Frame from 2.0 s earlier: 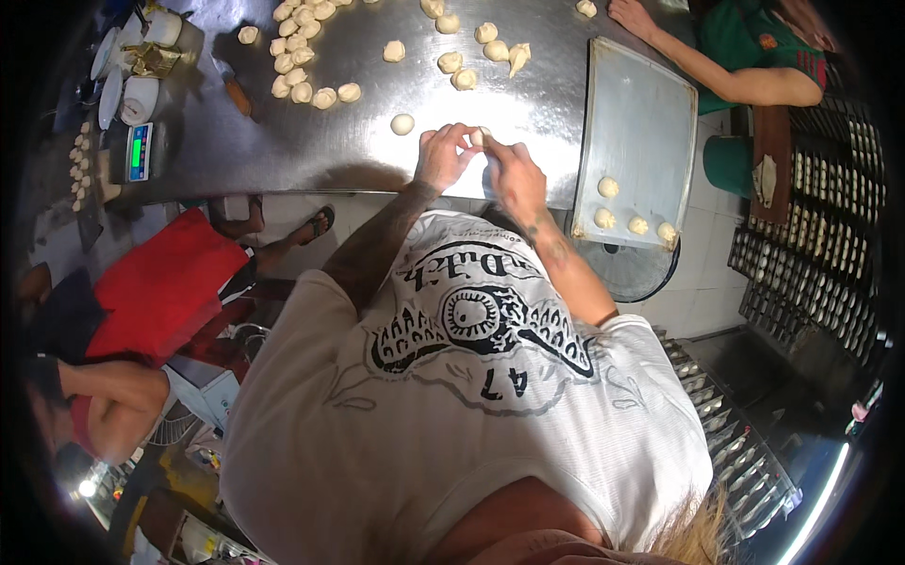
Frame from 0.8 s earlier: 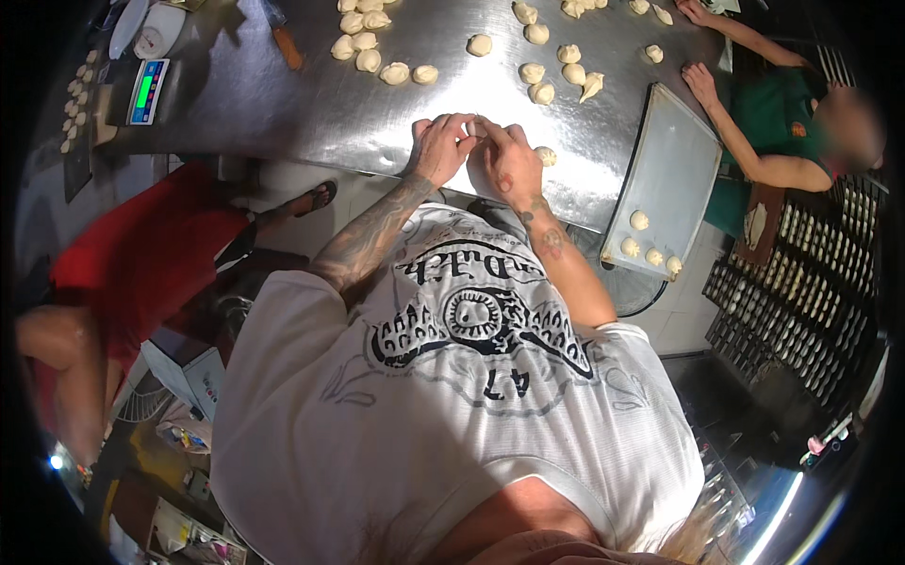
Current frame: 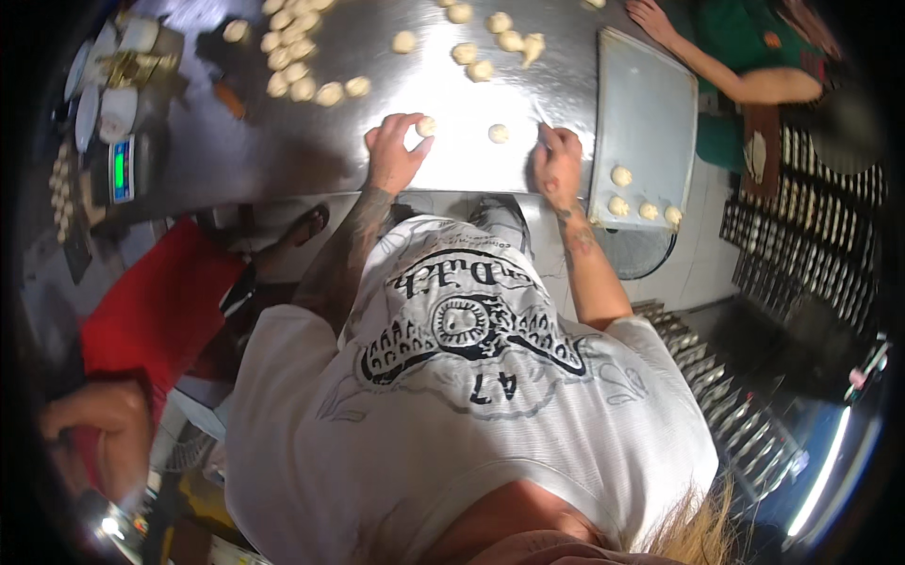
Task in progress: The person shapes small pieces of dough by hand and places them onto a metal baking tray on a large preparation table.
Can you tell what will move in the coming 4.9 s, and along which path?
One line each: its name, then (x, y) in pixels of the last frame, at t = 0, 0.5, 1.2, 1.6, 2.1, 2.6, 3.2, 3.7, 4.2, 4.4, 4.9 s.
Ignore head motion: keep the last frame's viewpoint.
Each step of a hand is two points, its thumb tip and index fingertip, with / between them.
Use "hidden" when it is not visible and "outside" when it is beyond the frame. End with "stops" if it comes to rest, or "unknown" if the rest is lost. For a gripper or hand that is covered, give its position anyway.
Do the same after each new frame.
small knife: (542, 120) (532, 101) stops
dough ball: (498, 134) (620, 181) (675, 193) stops
dough ball: (426, 127) (565, 165) (651, 185) stops
dough ball: (458, 11) (458, 11) (458, 11) (461, 13) (509, 176) hidden hidden hidden hidden hidden hidden
dough ball: outside outside outside outside (406, 120) hidden hidden hidden hidden hidden hidden
left hand: (431, 143)/(418, 116) (559, 175)/(558, 152) (556, 132)/(572, 137) (433, 28)/(427, 11) (424, 128)/(413, 113) (409, 136)/(415, 129) (424, 128)/(429, 118) (411, 145)/(416, 136) (409, 125)/(416, 117) (417, 135)/(424, 127) (409, 134)/(418, 128)
right hand: (541, 146)/(539, 125) (598, 184)/(608, 165) (563, 179)/(567, 142) (462, 28)/(469, 17) (498, 175)/(509, 158) (471, 154)/(461, 144) (466, 134)/(456, 123) (480, 157)/(469, 146) (484, 143)/(472, 137) (462, 136)/(453, 124) (483, 151)/(469, 143)

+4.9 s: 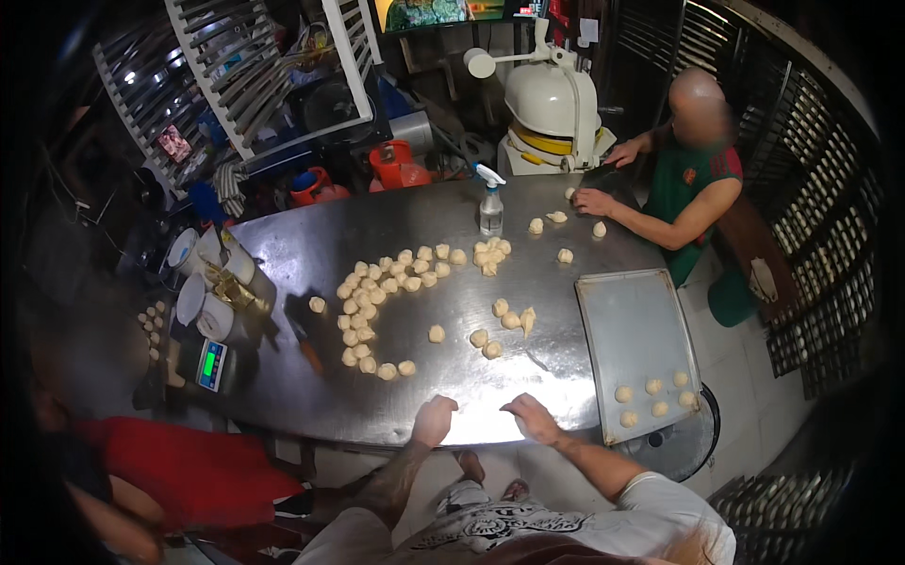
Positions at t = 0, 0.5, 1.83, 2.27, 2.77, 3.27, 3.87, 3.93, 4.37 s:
small knife: (536, 366) (536, 366) (536, 366) (536, 366) (536, 366) (543, 361) (517, 387) stops
left hand: (454, 403)/(461, 397) (460, 386)/(466, 381) (465, 388)/(470, 383) (466, 396)/(469, 392) (460, 403)/(465, 402) (452, 384)/(450, 376) (511, 402)/(503, 384) stops
right hand: (514, 410)/(501, 405) (505, 390)/(496, 386) (493, 392)/(488, 387) (502, 398)/(497, 391) (514, 398)/(508, 391) (548, 383)/(559, 369) (528, 405)/(524, 387) (524, 403)/(514, 385) (531, 409)/(519, 393)

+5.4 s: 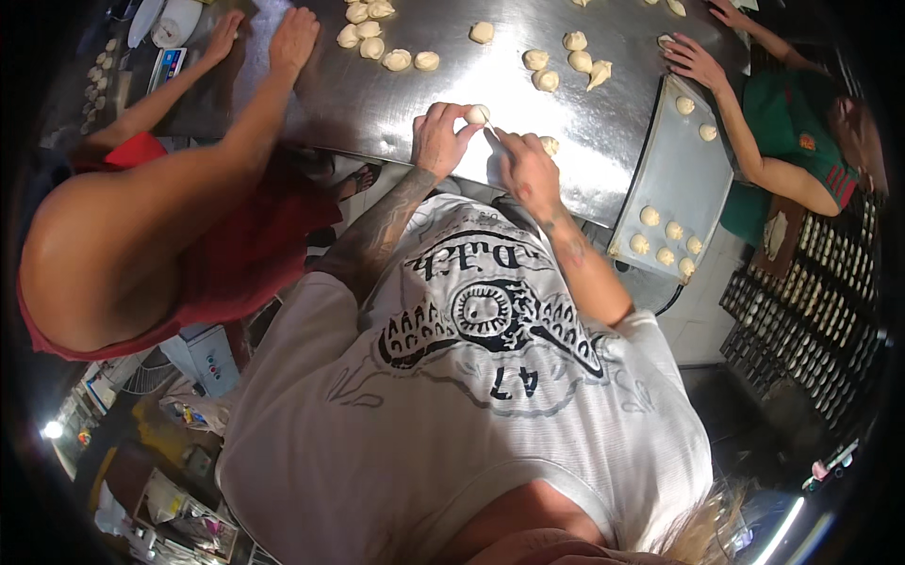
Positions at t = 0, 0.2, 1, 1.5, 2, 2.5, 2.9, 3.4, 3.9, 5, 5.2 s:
small knife: (491, 127) (493, 123) (585, 149) (584, 125) stops
dough ball: (549, 145) (549, 145) (549, 145) (593, 171) (685, 209) stops
dough ball: (477, 114) (478, 120) (481, 125) (550, 163) (659, 188) stops
dough ball: (580, 61) (580, 61) (580, 61) (580, 61) (580, 61) (580, 61) (575, 102) hidden hidden hidden hidden
left hand: (476, 129)/(468, 108) (479, 131)/(471, 107) (485, 151)/(472, 104) (549, 172)/(549, 148) (647, 197)/(650, 166) (549, 72)/(544, 54) (566, 42)/(568, 26) (478, 126)/(479, 115) (455, 139)/(460, 129) (480, 97)/(489, 92) (457, 113)/(469, 109)
right hand: (502, 155)/(494, 132) (506, 153)/(498, 128) (582, 182)/(583, 159) (578, 180)/(586, 159) (677, 212)/(693, 209) (581, 95)/(591, 82) (571, 110)/(586, 107) (511, 141)/(510, 125) (514, 164)/(507, 150) (507, 136)/(500, 122) (517, 155)/(508, 143)

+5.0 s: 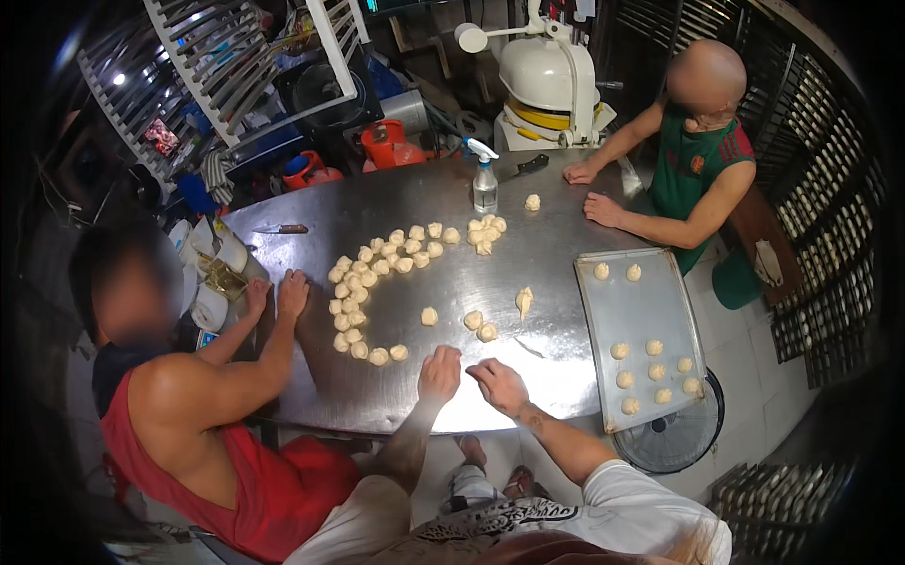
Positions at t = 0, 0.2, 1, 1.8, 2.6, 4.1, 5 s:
small knife: (529, 347) (529, 347) (529, 347) (529, 347) (529, 347) hidden (510, 378)
left hand: (453, 364)/(458, 358) (441, 384)/(449, 377) (442, 383)/(448, 377) (444, 385)/(451, 380) (449, 392)/(455, 387) (460, 372)/(461, 364) (507, 388)/(500, 371)
right hand: (485, 386)/(474, 378) (501, 397)/(489, 391) (506, 394)/(495, 389) (502, 389)/(492, 385) (502, 392)/(494, 388) (501, 358)/(510, 346) (526, 397)/(513, 383)

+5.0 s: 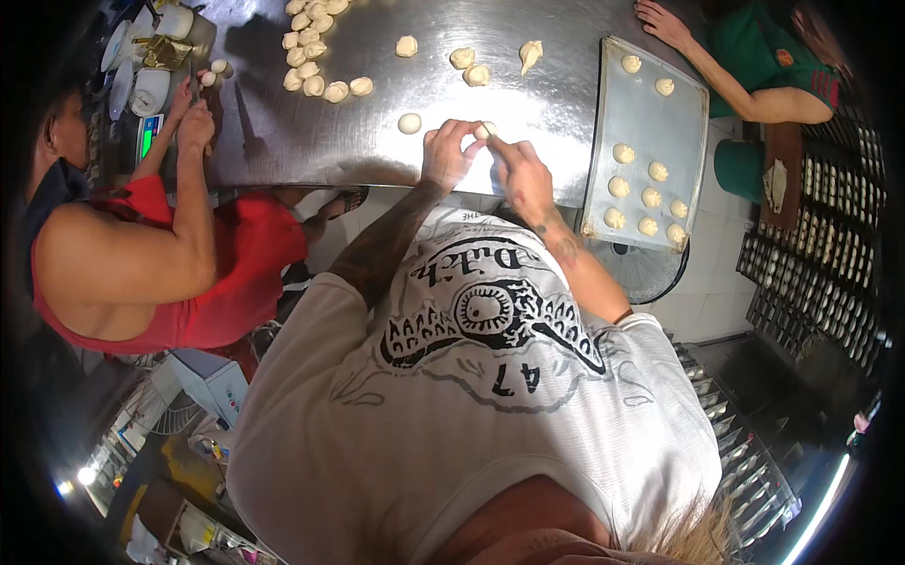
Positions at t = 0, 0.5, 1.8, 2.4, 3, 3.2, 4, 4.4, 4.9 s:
small knife: (491, 136) (508, 176) (443, 153) (542, 129) (521, 107) stops
dough ball: (484, 131) (483, 134) (497, 141) (497, 141) (620, 169) (687, 182) stops
dough ball: (410, 123) (410, 123) (422, 128) (422, 132) (559, 133) (623, 117) stops
dough ball: (406, 47) (406, 47) (406, 47) (406, 47) (406, 47) (406, 47) (406, 47) (424, 57) hidden
dough ball: (462, 58) (462, 58) (462, 58) (462, 58) (462, 58) (462, 58) (462, 58) (491, 64) hidden
left hand: (483, 147)/(479, 125) (485, 146)/(478, 125) (426, 141)/(416, 121) (432, 149)/(417, 124) (553, 143)/(546, 120) (615, 128)/(609, 104) (418, 86)/(403, 68) (429, 66)/(427, 54) (420, 123)/(423, 116)
right hand: (504, 163)/(493, 143) (516, 183)/(506, 163) (459, 168)/(448, 146) (540, 163)/(540, 142) (608, 168)/(620, 153) (675, 178)/(687, 173) (474, 80)/(476, 65) (477, 73)/(493, 63) (452, 147)/(442, 133)

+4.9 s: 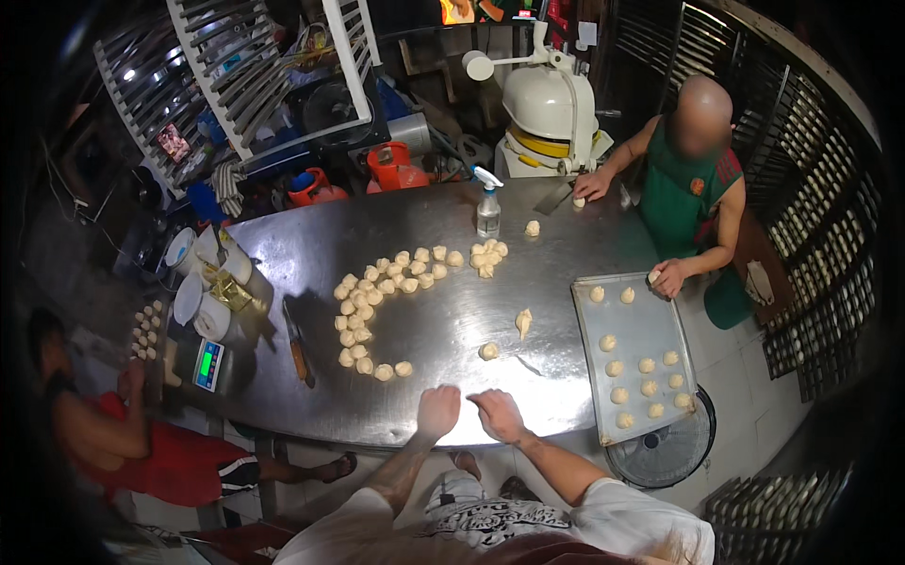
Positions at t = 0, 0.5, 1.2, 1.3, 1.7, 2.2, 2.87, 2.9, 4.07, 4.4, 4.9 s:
left hand: (452, 394)/(453, 388) (441, 411)/(443, 402) (449, 398)/(453, 391) (439, 401)/(443, 393) (442, 398)/(447, 389) (441, 387)/(447, 382) (443, 406)/(451, 401) (443, 406)/(450, 401) (457, 392)/(462, 387) (458, 381)/(464, 375) (459, 399)/(463, 394)
right hand: (482, 409)/(472, 399) (498, 418)/(488, 411) (491, 410)/(478, 401) (501, 410)/(487, 402) (504, 412)/(490, 406) (501, 398)/(488, 393) (493, 411)/(481, 405) (498, 412)/(486, 406) (484, 397)/(477, 392) (489, 388)/(482, 383) (491, 398)/(484, 393)

